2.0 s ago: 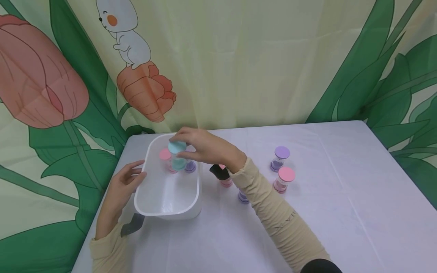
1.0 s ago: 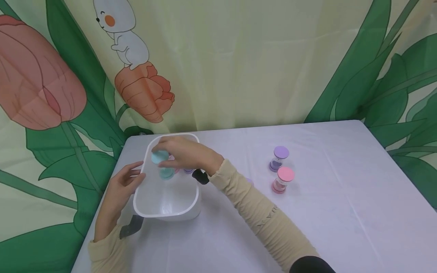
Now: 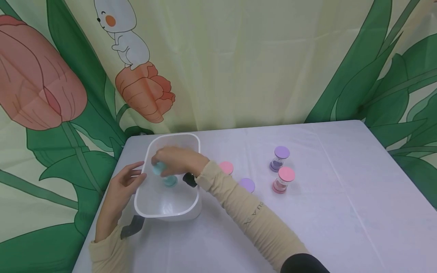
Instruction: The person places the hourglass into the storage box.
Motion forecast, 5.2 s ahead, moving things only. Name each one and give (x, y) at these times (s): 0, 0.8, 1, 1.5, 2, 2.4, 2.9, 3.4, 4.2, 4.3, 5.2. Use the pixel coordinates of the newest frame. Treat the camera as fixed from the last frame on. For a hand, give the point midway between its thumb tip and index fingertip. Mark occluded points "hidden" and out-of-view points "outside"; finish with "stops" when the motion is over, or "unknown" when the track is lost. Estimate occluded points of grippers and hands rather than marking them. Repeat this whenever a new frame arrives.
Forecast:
right hand: (158, 172) (159, 175) (160, 175) (160, 174) (160, 170) (164, 167) (173, 165) (189, 161) (209, 155) (212, 155) (223, 164)

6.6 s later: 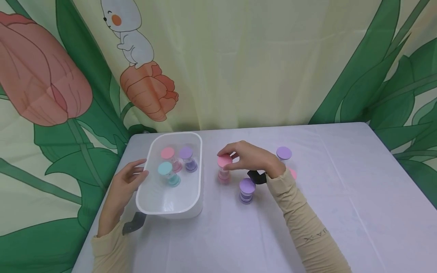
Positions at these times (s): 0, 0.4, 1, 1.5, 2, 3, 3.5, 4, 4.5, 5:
pink hourglass: (225, 169) (222, 162) (218, 157) (214, 154) (208, 151) (197, 150) (188, 154) (185, 159) (186, 165) (184, 171)
right hand: (223, 164) (222, 157) (218, 153) (214, 151) (207, 148) (194, 144) (185, 148) (181, 155) (181, 162) (179, 169)

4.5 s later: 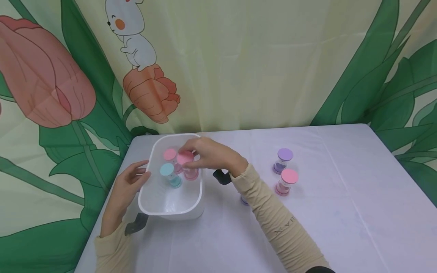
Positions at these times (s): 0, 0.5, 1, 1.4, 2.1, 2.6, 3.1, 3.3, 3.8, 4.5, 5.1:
pink hourglass: (188, 166) (186, 172) (187, 174) stops
right hand: (183, 163) (181, 170) (182, 174) (182, 175) (183, 176) (181, 176) (185, 173) (189, 173) (199, 172) (220, 174) (232, 177)

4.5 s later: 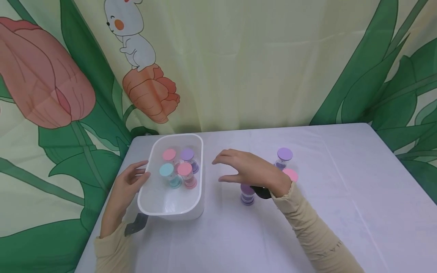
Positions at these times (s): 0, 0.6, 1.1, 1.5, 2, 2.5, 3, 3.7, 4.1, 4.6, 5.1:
purple hourglass: (248, 193) (248, 193) (248, 193) (248, 193) (248, 193) (248, 193) (246, 191) (242, 184) (237, 180) (231, 176) (226, 172)
right hand: (220, 174) (232, 177) (239, 179) (243, 182) (245, 187) (245, 191) (245, 192) (241, 183) (236, 179) (232, 173) (228, 169)

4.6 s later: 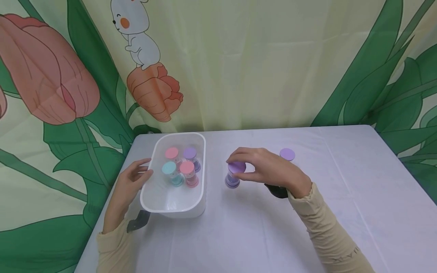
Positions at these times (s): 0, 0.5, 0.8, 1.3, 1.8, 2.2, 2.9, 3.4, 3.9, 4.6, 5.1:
purple hourglass: (235, 174) (230, 169) (228, 167) (223, 164) (218, 163) (212, 164) (201, 167) (191, 169) (181, 172) (172, 178) (169, 180)
right hand: (234, 172) (230, 167) (228, 166) (223, 162) (217, 160) (210, 161) (199, 165) (188, 168) (177, 170) (166, 177) (160, 180)

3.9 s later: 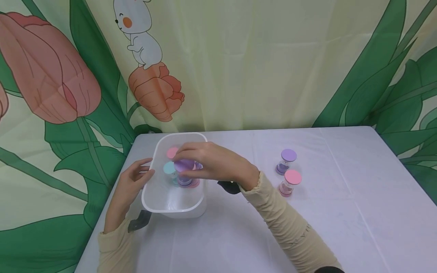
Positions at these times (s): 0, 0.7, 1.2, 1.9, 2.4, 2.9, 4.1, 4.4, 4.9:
purple hourglass: (184, 172) (175, 179) (171, 181) (168, 183) (168, 185) (169, 188) stops
right hand: (180, 171) (169, 177) (162, 180) (158, 183) (158, 187) (162, 191) (160, 185) (165, 183) (177, 175)

